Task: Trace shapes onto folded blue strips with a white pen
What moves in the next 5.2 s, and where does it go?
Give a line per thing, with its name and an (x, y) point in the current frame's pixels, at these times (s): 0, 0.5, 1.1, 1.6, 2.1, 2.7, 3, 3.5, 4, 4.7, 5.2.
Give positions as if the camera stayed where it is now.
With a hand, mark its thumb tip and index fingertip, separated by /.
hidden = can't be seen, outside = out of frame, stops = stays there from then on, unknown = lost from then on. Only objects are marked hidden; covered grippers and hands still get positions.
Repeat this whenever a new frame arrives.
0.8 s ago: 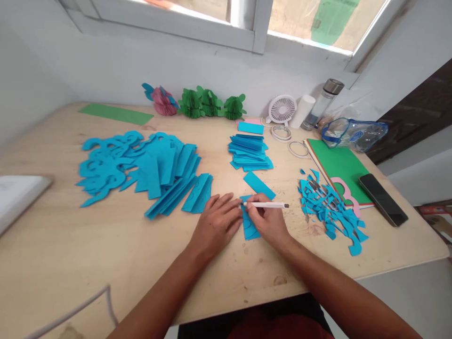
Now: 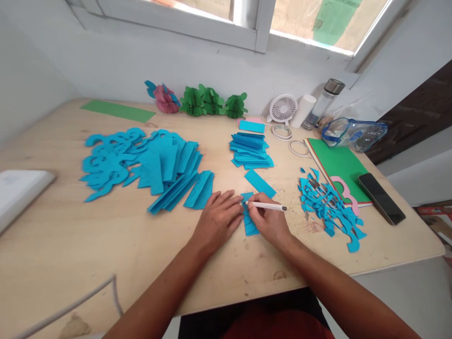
white pen: (266, 205) (269, 207) (270, 209) (270, 207) (272, 208) (272, 209) (272, 209) (273, 209) (273, 210) (268, 211) (280, 223)
right hand: (250, 204)/(247, 207) (252, 207)/(250, 208) (253, 209)/(251, 210) (253, 206)/(251, 209) (254, 208)/(252, 209) (254, 208)/(253, 212) (255, 209)/(253, 212) (255, 210)/(253, 213) (254, 210)/(253, 213) (249, 212)/(248, 215) (258, 220)/(253, 219)

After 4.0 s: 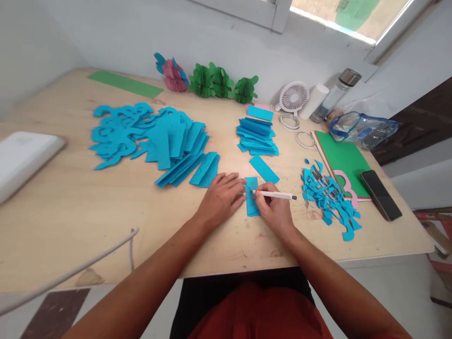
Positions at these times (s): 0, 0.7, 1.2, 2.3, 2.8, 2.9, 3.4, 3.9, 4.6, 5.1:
white pen: (275, 195) (271, 195) (282, 206) (279, 212) (280, 202) (279, 203) (276, 203) stops
left hand: (242, 195)/(245, 195) (242, 196)/(247, 189) (241, 195)/(247, 190) (244, 207)/(247, 198) stops
right hand: (257, 193)/(256, 196) (252, 195)/(250, 198) (261, 202)/(256, 201) (261, 205)/(255, 202) (257, 200)/(257, 199) stops

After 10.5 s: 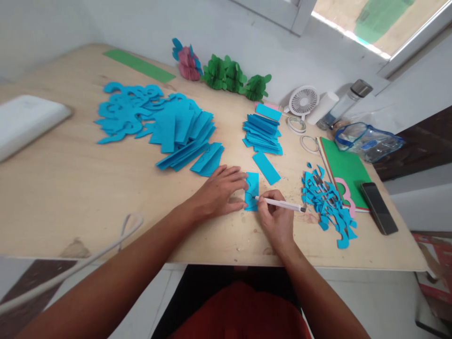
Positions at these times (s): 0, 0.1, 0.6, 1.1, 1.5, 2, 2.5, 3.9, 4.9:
white pen: (280, 203) (281, 203) (281, 205) (281, 205) (280, 206) (274, 207) (291, 204) (288, 211) (296, 215)
blue cut-out paper template: (250, 192) (250, 192) (250, 192) (249, 192) (249, 192) (250, 192) (250, 193) (275, 203) (280, 206)
left hand: (242, 204)/(245, 192) (242, 205)/(245, 192) (242, 205)/(246, 192) (242, 205)/(245, 193) (242, 205)/(245, 193) (242, 205)/(246, 193) (242, 204)/(246, 193) (255, 203)/(250, 203) (248, 181)/(249, 181)
right hand: (261, 199)/(260, 202) (261, 198)/(260, 202) (261, 200)/(260, 202) (260, 202)/(259, 204) (259, 203)/(258, 205) (254, 204)/(252, 207) (274, 193)/(269, 190) (282, 197)/(275, 187) (285, 195)/(284, 188)

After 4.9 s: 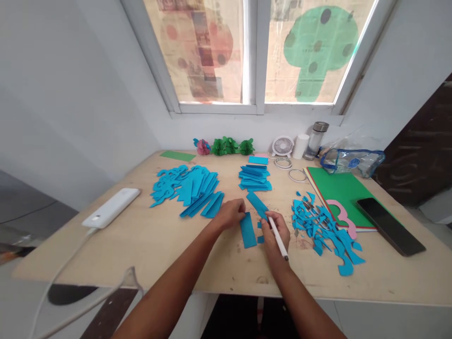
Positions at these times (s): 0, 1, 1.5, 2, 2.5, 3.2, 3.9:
white pen: (278, 237) (283, 237) (282, 234) (270, 223) (267, 222) (265, 229) (260, 232)
blue cut-out paper template: (262, 231) (266, 224) (266, 222) (255, 221) (254, 222) (249, 228) (247, 228)
folded blue paper strip: (247, 230) (213, 204) stops
folded blue paper strip: (258, 204) (258, 205) (245, 225) (252, 226) (252, 227) (247, 227) (247, 228)
left hand: (242, 216)/(243, 215) (247, 195)/(253, 186) (237, 209)/(243, 210) (246, 236)/(248, 218) (245, 236)/(249, 218) (243, 238)/(246, 218) (238, 234)/(244, 222)
right hand: (263, 220)/(265, 215) (269, 217)/(272, 214) (266, 217)/(269, 213) (255, 216)/(257, 211) (254, 217)/(256, 213) (251, 222)/(252, 217) (251, 223)/(249, 216)

